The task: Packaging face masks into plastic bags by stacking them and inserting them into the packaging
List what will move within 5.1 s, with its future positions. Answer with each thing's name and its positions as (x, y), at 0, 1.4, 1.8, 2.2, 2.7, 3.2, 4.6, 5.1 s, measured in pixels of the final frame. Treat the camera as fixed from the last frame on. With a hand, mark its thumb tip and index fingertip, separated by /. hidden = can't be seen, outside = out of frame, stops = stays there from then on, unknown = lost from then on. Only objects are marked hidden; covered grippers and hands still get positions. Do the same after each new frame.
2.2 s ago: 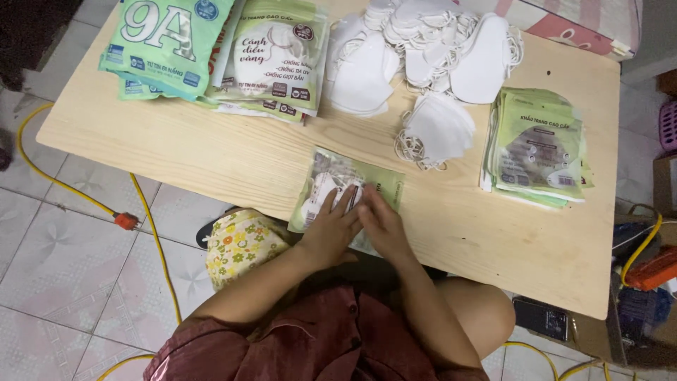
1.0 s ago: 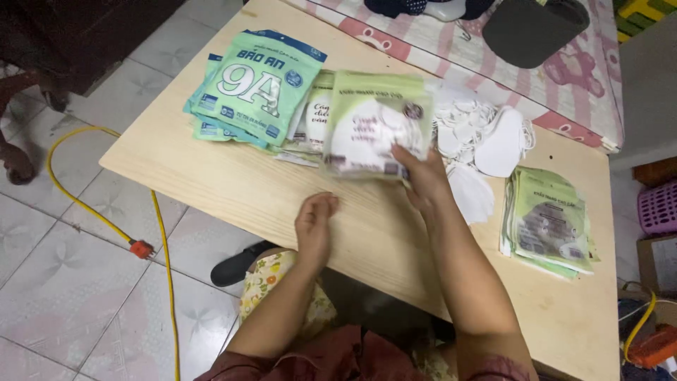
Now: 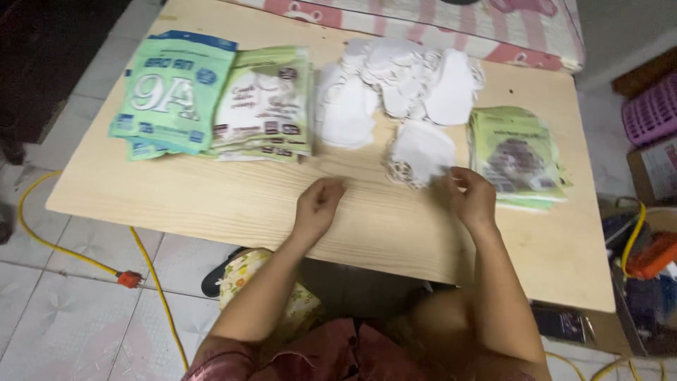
left hand: (340, 188)/(340, 182) (363, 177)/(372, 176) (349, 173)/(359, 173) (358, 169)/(370, 170) (362, 175)/(372, 174) (354, 171)/(364, 172) (356, 174)/(364, 176) (361, 174)/(370, 176)
right hand: (448, 181)/(452, 170) (427, 163)/(443, 149) (446, 156)/(448, 154) (401, 186)/(401, 185) (430, 165)/(449, 148) (426, 168)/(428, 165) (433, 165)/(438, 162) (407, 171)/(410, 168)

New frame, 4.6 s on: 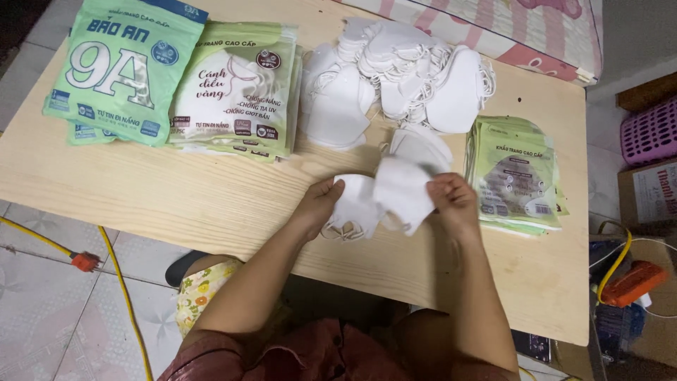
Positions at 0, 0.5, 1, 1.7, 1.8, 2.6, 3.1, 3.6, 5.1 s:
right hand: (429, 184)/(436, 181) (400, 186)/(403, 183) (431, 172)/(441, 166) (396, 193)/(395, 186) (393, 194)/(392, 187) (384, 196)/(382, 195) (417, 171)/(442, 153) (409, 186)/(416, 185) (434, 160)/(438, 157)

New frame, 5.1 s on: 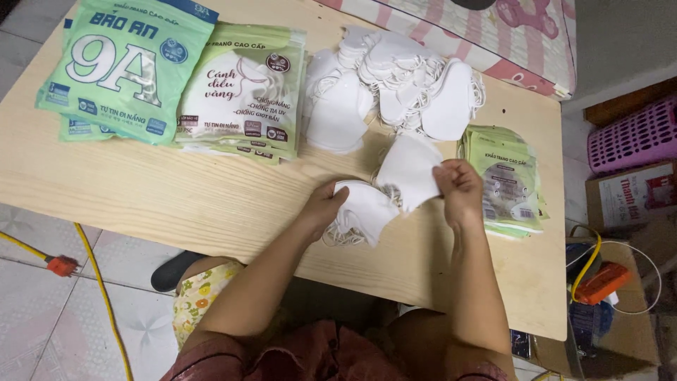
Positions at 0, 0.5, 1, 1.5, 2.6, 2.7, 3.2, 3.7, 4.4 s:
right hand: (437, 167)/(441, 165) (402, 188)/(403, 186) (416, 178)/(430, 170) (431, 182)/(438, 167) (386, 209)/(382, 199) (385, 207)/(383, 197) (411, 170)/(427, 155) (426, 176)/(435, 174) (389, 226)/(391, 198)

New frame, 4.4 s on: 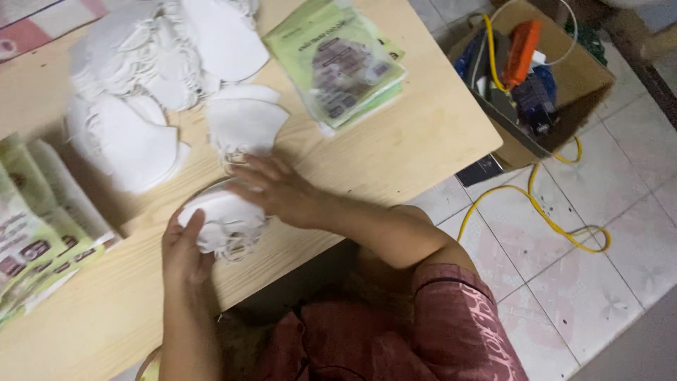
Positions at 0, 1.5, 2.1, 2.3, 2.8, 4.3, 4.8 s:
stack of white face masks: (225, 220) (233, 218) (240, 228) (237, 222) (239, 228) (227, 246) (232, 245)
left hand: (201, 212)/(195, 201) (175, 238)/(184, 199) (168, 220)/(185, 193) (186, 203)/(226, 194) (232, 224)/(230, 210) (175, 205)/(216, 206) (185, 208)/(217, 213)
right hand: (261, 205)/(230, 186) (230, 238)/(208, 204) (236, 229)/(224, 206) (243, 212)/(224, 201) (248, 222)/(231, 177) (247, 232)/(228, 230) (244, 238)/(233, 230)

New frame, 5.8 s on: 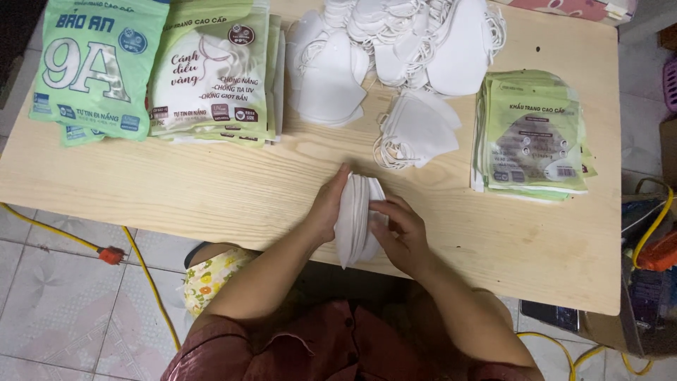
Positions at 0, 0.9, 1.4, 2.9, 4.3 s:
left hand: (347, 164)/(359, 183) (347, 166)/(357, 183) (348, 165)/(358, 185) (352, 169)/(359, 189) (360, 172)/(362, 177)
right hand: (375, 220)/(371, 202) (372, 224)/(371, 203) (376, 222)/(371, 203) (385, 214)/(373, 204) (370, 220)/(393, 180)

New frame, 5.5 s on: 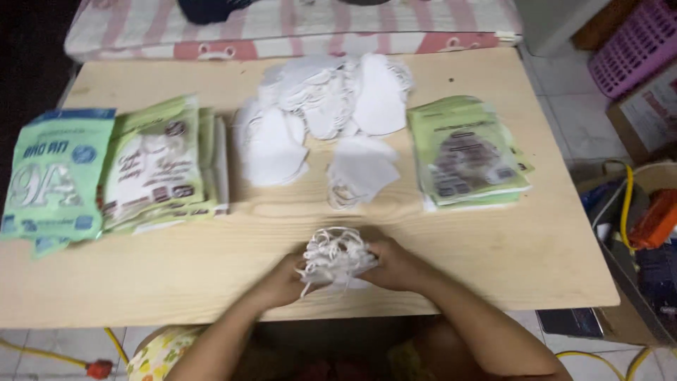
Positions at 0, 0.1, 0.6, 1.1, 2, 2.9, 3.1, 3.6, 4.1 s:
green plastic mask bag: (465, 153) (465, 153) (449, 159) (438, 164) (276, 278) (265, 265) (258, 273) (250, 286) (300, 286)
stack of white face masks: (336, 259) (354, 265) (367, 271) (367, 271) (401, 214) (305, 265) (303, 267) (305, 284) (279, 279)
left hand: (325, 285)/(334, 268) (313, 276)/(321, 259) (426, 136)/(423, 124) (426, 140)/(430, 133) (323, 274)/(304, 249) (308, 276)/(297, 260) (288, 270)/(279, 257) (270, 287)/(264, 272) (302, 332)/(286, 308)
right hand: (351, 274)/(354, 268) (373, 277)/(377, 275) (381, 283)/(380, 274) (382, 282)/(376, 270) (402, 226)/(409, 208) (318, 274)/(310, 254) (301, 282)/(304, 253) (300, 295)/(300, 267) (320, 287)/(323, 265)

